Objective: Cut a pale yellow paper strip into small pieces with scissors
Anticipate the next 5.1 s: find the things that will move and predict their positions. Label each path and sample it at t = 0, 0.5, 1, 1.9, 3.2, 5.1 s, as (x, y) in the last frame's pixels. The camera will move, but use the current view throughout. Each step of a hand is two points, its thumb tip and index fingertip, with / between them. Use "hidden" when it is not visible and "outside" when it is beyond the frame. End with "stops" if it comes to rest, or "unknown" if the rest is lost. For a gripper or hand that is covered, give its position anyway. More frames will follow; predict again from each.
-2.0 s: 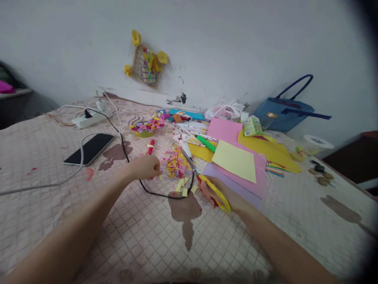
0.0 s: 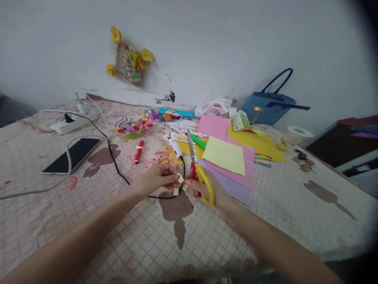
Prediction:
yellow and red handled scissors: (197, 168) (197, 168) (197, 169) (197, 167) (198, 166) (189, 183)
small pale yellow paper piece: (180, 178) (182, 182) (182, 182) (184, 182) (183, 180) (166, 152)
left hand: (184, 178)/(178, 180) (189, 185)/(181, 187) (187, 182)/(182, 186) (187, 181)/(180, 184) (186, 184)/(180, 186) (168, 154)/(165, 157)
right hand: (184, 182)/(190, 180) (183, 183)/(190, 180) (183, 183)/(189, 180) (184, 181)/(190, 178) (185, 176)/(191, 176) (181, 188)/(187, 191)

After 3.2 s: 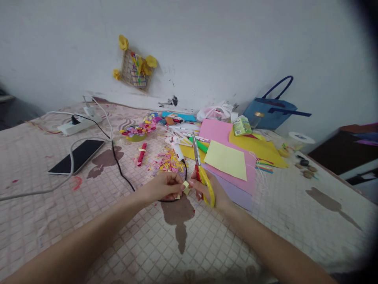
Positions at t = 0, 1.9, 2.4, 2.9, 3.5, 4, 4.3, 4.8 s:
yellow and red handled scissors: (200, 170) (191, 186) (192, 186) (192, 187) (191, 186) (192, 186) (193, 187) (196, 177)
small pale yellow paper piece: (185, 184) (169, 156) (169, 156) (169, 155) (170, 156) (170, 156) (169, 155) (176, 165)
left hand: (188, 187)/(182, 189) (171, 158)/(168, 160) (170, 158)/(168, 161) (171, 158)/(168, 161) (171, 158)/(169, 162) (171, 158)/(169, 161) (171, 159)/(168, 161) (178, 168)/(174, 170)
right hand: (187, 180)/(193, 180) (183, 191)/(189, 195) unknown

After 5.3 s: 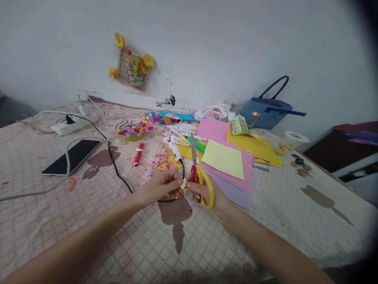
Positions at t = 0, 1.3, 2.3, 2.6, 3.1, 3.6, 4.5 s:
yellow and red handled scissors: (198, 170) (197, 170) (189, 186) stops
small pale yellow paper piece: (184, 184) (181, 187) (167, 157) (167, 158) (167, 158) (167, 157) (164, 156)
left hand: (186, 182)/(182, 187) (186, 185)/(179, 187) (168, 157)/(165, 160) (168, 157)/(166, 161) (168, 157)/(166, 161) (167, 157)/(166, 160) (164, 154)/(163, 157)
right hand: (186, 182)/(190, 181) (183, 184)/(190, 182) (180, 193)/(188, 196) (180, 194)/(188, 197) (180, 192)/(187, 196) stops

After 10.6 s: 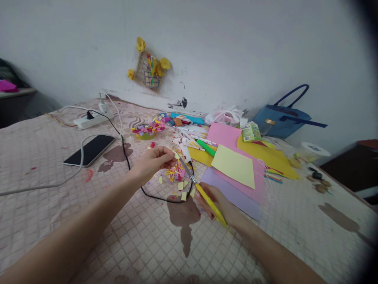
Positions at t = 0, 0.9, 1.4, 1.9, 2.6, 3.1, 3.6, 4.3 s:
left hand: (175, 154)/(173, 158) (177, 155)/(174, 159) (179, 157)/(175, 160) (179, 159)/(175, 161) (180, 160)/(176, 164) (182, 162)/(178, 165) (181, 161)/(177, 165) (179, 159)/(176, 162)

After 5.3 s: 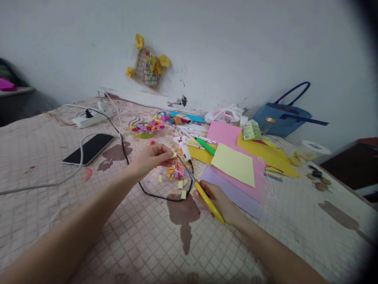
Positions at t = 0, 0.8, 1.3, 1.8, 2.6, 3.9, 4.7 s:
yellow and red handled scissors: (200, 189) (199, 189) (198, 190) (201, 185) (202, 184) (205, 181) (202, 179)
small pale yellow paper piece: (174, 155) (172, 157) (172, 159) (172, 160) (172, 172) hidden hidden
small pale yellow paper piece: (180, 185) (180, 185) (180, 185) (180, 185) (180, 185) (183, 184) (190, 188)
left hand: (175, 154)/(172, 157) (174, 155)/(169, 157) (174, 157)/(168, 158) (174, 158)/(170, 160) (174, 173)/(172, 172) (180, 183)/(187, 185) (193, 190)/(191, 181)
right hand: (191, 195)/(199, 198) (191, 195)/(198, 200) (191, 195)/(199, 201) (196, 186)/(197, 199) (195, 185)/(199, 196) (198, 182)/(201, 192) (191, 191)/(199, 185)

